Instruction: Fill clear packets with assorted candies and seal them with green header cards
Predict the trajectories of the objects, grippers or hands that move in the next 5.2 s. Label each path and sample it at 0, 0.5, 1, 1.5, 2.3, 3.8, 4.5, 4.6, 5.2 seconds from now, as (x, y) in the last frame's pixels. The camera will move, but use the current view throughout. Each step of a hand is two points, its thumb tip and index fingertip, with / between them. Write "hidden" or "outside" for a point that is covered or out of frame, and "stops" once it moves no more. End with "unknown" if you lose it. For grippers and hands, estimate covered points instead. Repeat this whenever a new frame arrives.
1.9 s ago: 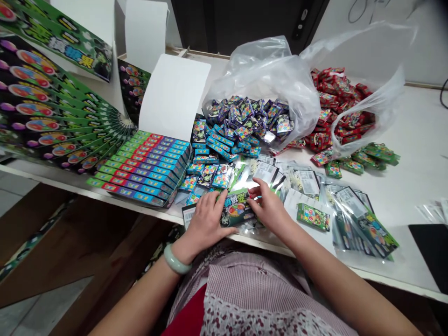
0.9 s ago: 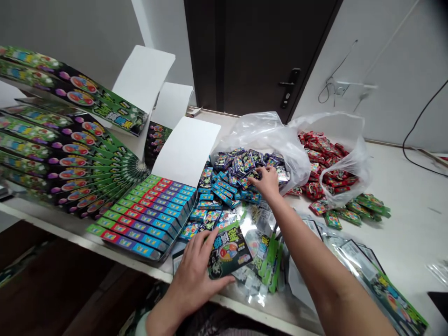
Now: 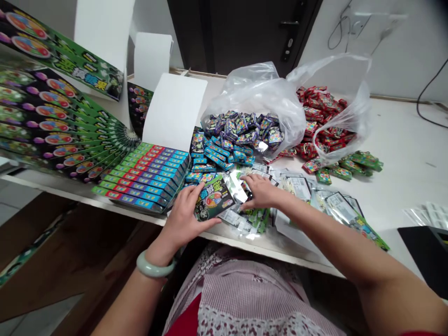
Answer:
clear packet with green and black card: (212, 199) (223, 207) (229, 214) (220, 209) (209, 206) (231, 215) (248, 243) (245, 249) (243, 263)
purple wrapped candy: (242, 190) (250, 203) (250, 207) hidden hidden hidden hidden hidden hidden
blue wrapped candy: hidden hidden hidden hidden (244, 179) (253, 209) hidden hidden hidden
left hand: (217, 217)/(205, 182) (225, 228)/(218, 187) (228, 235)/(224, 193) (224, 232)/(216, 191) (212, 225)/(202, 188) (231, 238)/(223, 194) (243, 228)/(233, 201) (242, 235)/(231, 205) (237, 249)/(235, 222)
right hand: (243, 208)/(241, 181) (261, 217)/(242, 195) (255, 224)/(238, 194) (239, 182)/(236, 179) (251, 178)/(248, 176) (256, 225)/(239, 197) (255, 217)/(245, 201) (253, 222)/(243, 207) (250, 235)/(237, 224)

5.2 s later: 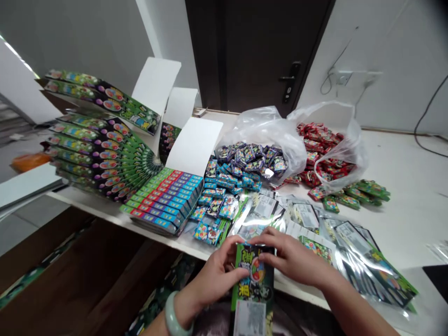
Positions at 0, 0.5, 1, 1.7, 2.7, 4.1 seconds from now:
clear packet with green and black card: (253, 287) (257, 266) (253, 268) (254, 276) (249, 279) (252, 283)
left hand: (248, 272)/(246, 244) (246, 252)/(243, 234) (244, 247)/(245, 235) (250, 233)/(247, 236) (247, 238)/(243, 242) (248, 239)/(248, 246)
right hand: (261, 258)/(248, 246) (262, 254)/(250, 238) (273, 242)/(269, 238) (264, 240)/(268, 240) (262, 245)/(262, 249) (271, 252)/(267, 250)

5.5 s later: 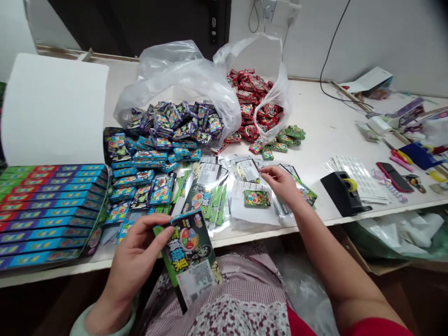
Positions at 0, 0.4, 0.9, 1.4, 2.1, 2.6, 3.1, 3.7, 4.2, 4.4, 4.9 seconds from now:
clear packet with green and black card: (190, 259) (197, 254) (193, 265) (186, 266) (104, 258) (4, 187) outside outside (22, 189) hidden hidden
left hand: (172, 226)/(169, 221) (177, 222)/(173, 216) (184, 224)/(183, 223) (186, 224)/(177, 225) (65, 331)/(87, 316) (11, 217)/(27, 207) (25, 209)/(40, 210) (4, 224)/(26, 215) outside unknown
right hand: (259, 178)/(255, 177) (266, 186)/(265, 188) (202, 214)/(210, 218) (180, 218)/(192, 219) (120, 218)/(132, 221) (19, 177)/(38, 159) (9, 172)/outside (28, 193)/outside (14, 221)/(14, 205) (20, 233)/(31, 205) (85, 146)/(102, 140)

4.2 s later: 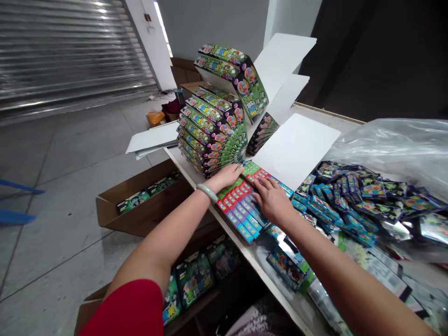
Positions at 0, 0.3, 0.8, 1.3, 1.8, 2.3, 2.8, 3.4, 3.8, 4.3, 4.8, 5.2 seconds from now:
green candy display box with lid: (251, 201) (251, 201) (253, 198) (243, 202) (246, 207) (252, 200) (264, 203) (265, 199) (266, 201) (263, 197) (262, 194) (261, 193)
right hand: (255, 193)/(253, 181) (251, 200)/(254, 185) (309, 175)/(310, 170) (286, 207)/(277, 200) (271, 232)/(276, 212) (274, 221)/(272, 207) (291, 237)/(297, 212) (301, 182)/(300, 169) (289, 229)/(291, 198) (288, 230)/(285, 211) (286, 227)/(284, 211) (283, 226)/(283, 211)

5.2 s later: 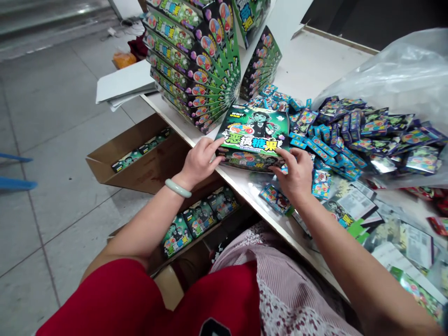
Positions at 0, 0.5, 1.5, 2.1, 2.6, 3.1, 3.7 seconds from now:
left hand: (222, 158)/(224, 141) (222, 159)/(224, 142) (225, 161)/(224, 143) (225, 161)/(225, 146) (219, 161)/(216, 160) stops

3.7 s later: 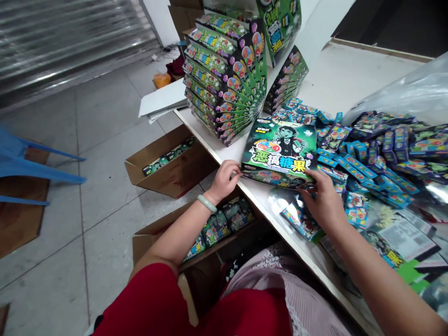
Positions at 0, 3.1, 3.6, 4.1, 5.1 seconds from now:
green candy display box with lid: (280, 153) hidden hidden (323, 169) (298, 158)

